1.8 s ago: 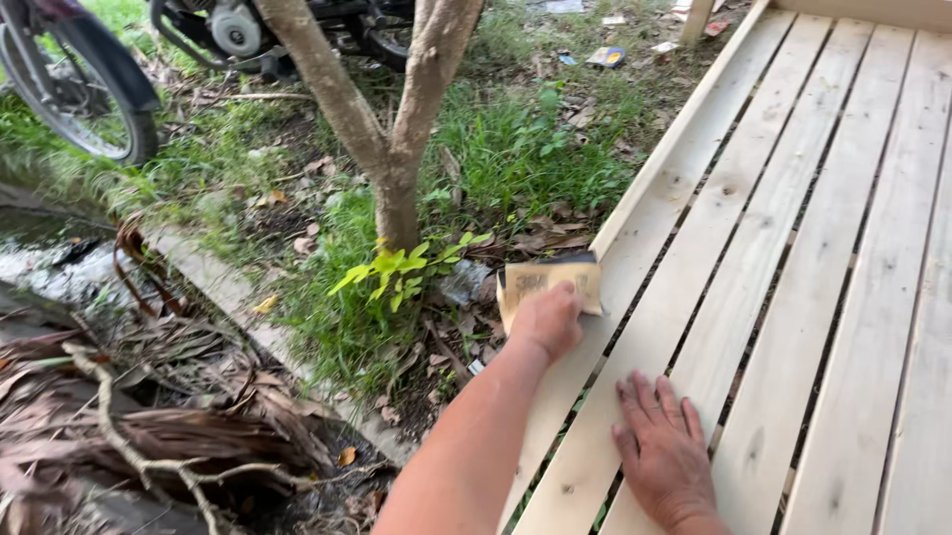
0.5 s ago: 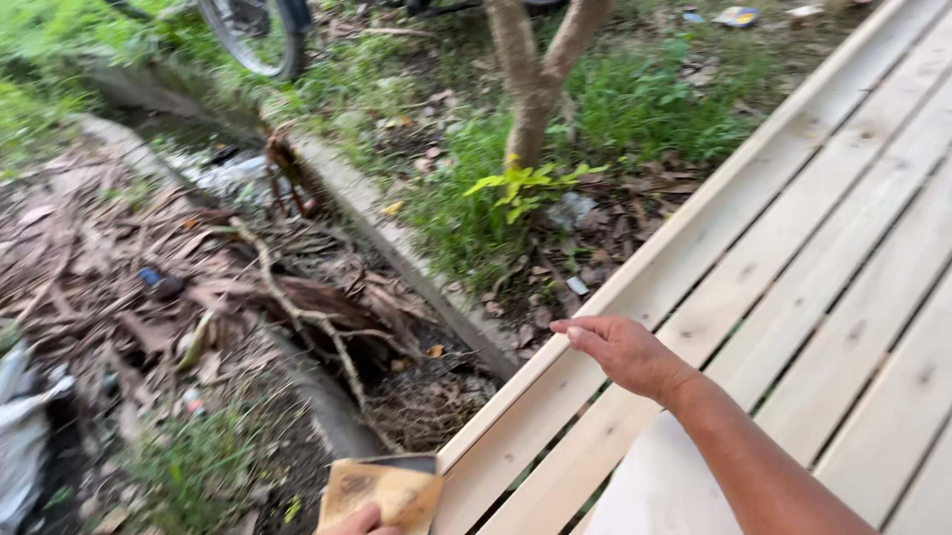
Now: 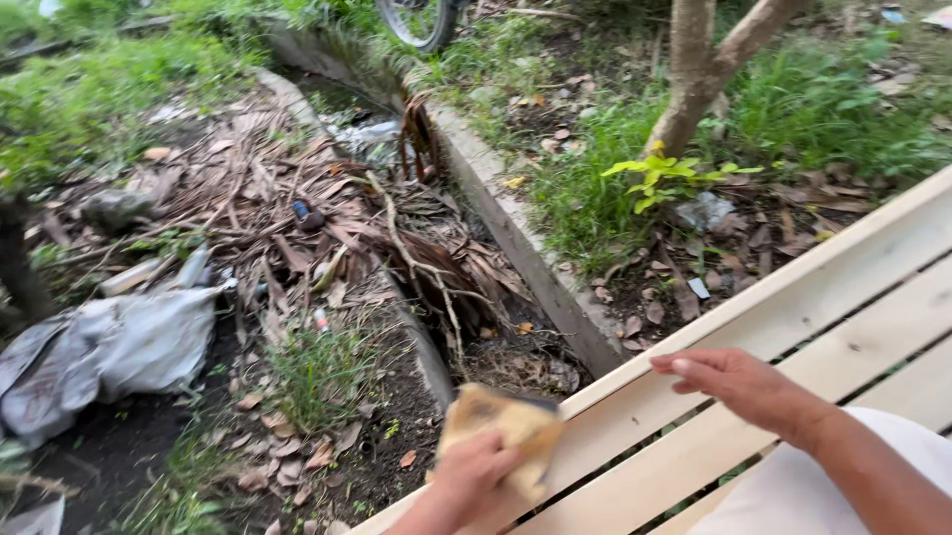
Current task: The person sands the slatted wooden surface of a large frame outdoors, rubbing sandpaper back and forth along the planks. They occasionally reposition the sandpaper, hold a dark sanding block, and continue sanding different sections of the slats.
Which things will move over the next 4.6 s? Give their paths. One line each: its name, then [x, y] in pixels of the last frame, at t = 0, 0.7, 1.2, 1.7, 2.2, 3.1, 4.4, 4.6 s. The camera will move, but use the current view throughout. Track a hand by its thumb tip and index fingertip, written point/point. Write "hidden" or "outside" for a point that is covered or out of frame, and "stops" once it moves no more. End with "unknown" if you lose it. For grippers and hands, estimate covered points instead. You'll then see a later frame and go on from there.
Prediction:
folded tan and black sandpaper: [501, 435] [385, 512] [591, 378] [801, 271] [832, 266] [760, 288] [793, 282] [896, 222]
left hand: [503, 473]/[508, 465] outside [596, 416]/[600, 411] [819, 302]/[839, 295] [860, 299]/[875, 293] [781, 330]/[814, 309] [835, 301]/[857, 287] [946, 237]/outside
right hand: [672, 368]/[653, 366] [660, 366]/[647, 366] [797, 327]/[770, 325] outside outside outside outside outside

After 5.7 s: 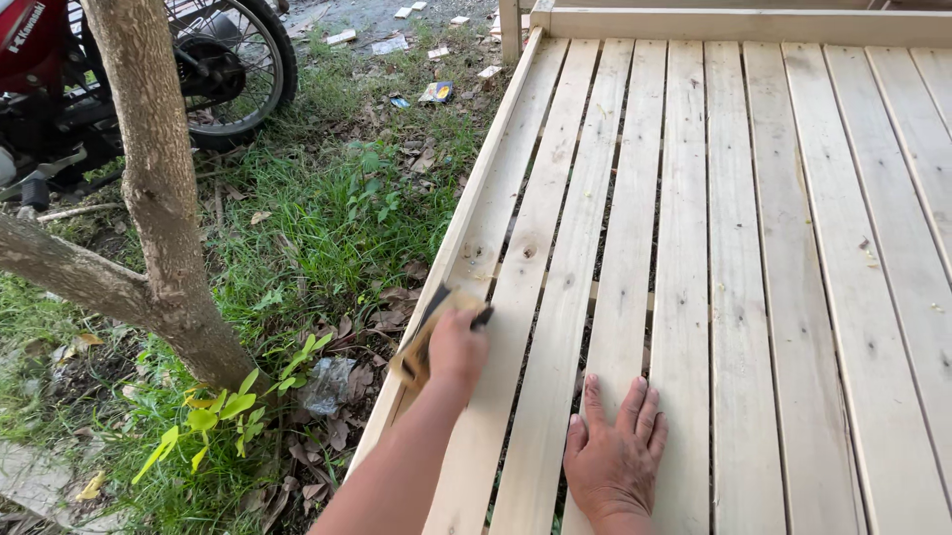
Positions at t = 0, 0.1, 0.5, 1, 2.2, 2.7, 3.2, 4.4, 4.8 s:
folded tan and black sandpaper: [439, 334] [442, 324] [443, 322] [443, 326] [404, 427] [422, 393] [451, 317] [377, 477] [409, 363]
left hand: [479, 327]/[479, 316] [480, 321]/[479, 305] [484, 313]/[484, 308] [483, 318]/[488, 309] [449, 435]/[456, 414] [459, 410]/[465, 372] [485, 337]/[490, 304] [434, 493]/[428, 437] [434, 366]/[446, 322]

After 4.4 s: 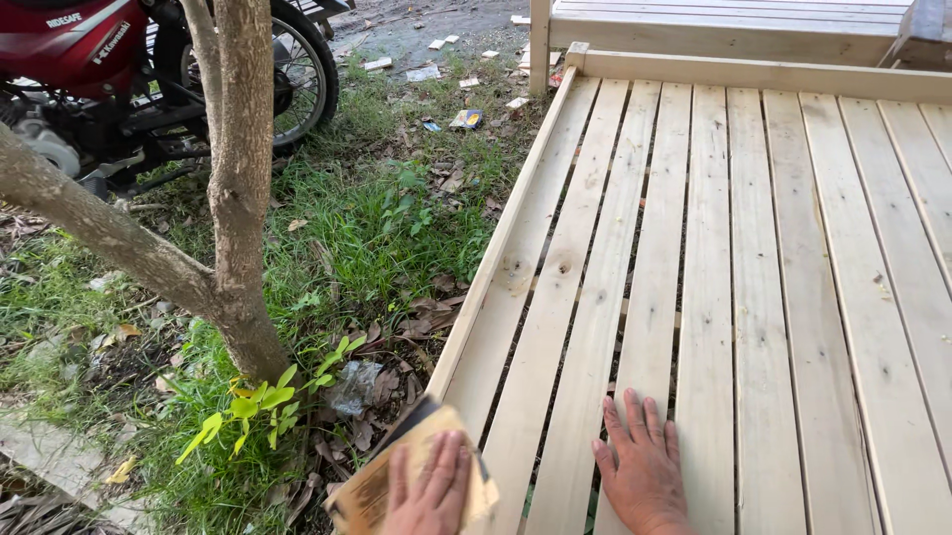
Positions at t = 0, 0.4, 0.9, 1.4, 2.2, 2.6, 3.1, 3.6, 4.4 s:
folded tan and black sandpaper: [412, 473] [442, 369] [421, 422] [452, 328] [437, 353] [451, 325] [432, 383] [443, 352] [429, 414]
left hand: [463, 494]/[462, 438] [467, 373]/[479, 333] [449, 433]/[459, 383] [479, 330]/[480, 286] [469, 353]/[463, 310] [485, 324]/[478, 284] [464, 377]/[459, 329] [469, 352]/[466, 307] [444, 431]/[454, 381]
right hand: [598, 440]/[609, 396] [604, 452]/[617, 407] [590, 446]/[618, 397] [572, 433]/[619, 382] [579, 442]/[623, 398] [582, 446]/[626, 401] [581, 441]/[625, 397] [580, 443]/[624, 399] [588, 442]/[622, 393]

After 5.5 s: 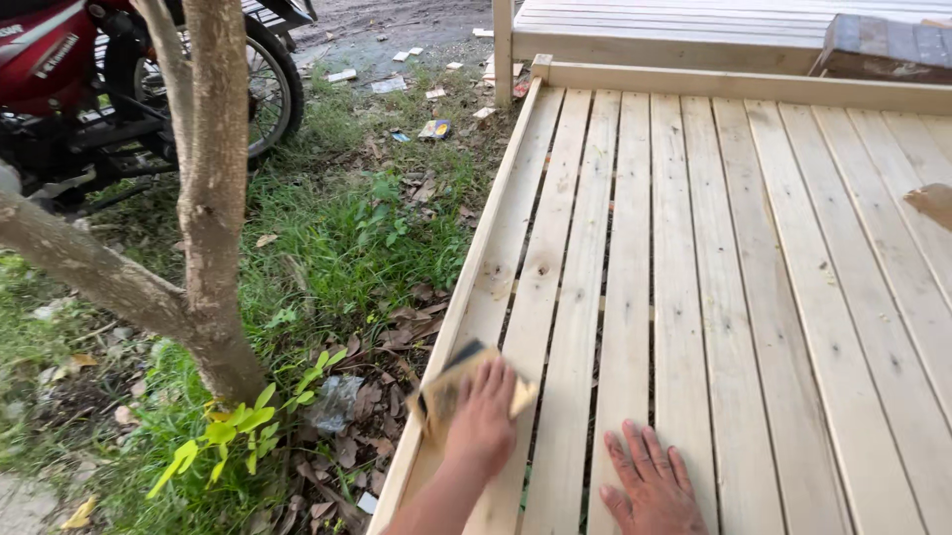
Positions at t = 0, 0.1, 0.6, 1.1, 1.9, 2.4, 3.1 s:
folded tan and black sandpaper: [470, 391] [482, 362] [466, 380] [430, 474] [515, 365] [529, 430] [523, 454]
left hand: [500, 415]/[505, 369] [511, 382]/[511, 338] [505, 402]/[505, 359] [476, 482]/[471, 430] [552, 391]/[563, 354] [572, 456]/[571, 406] [569, 478]/[569, 424]
right hand: [601, 484]/[607, 426] [602, 490]/[610, 437] [627, 466]/[633, 418] [621, 465]/[629, 417] stops

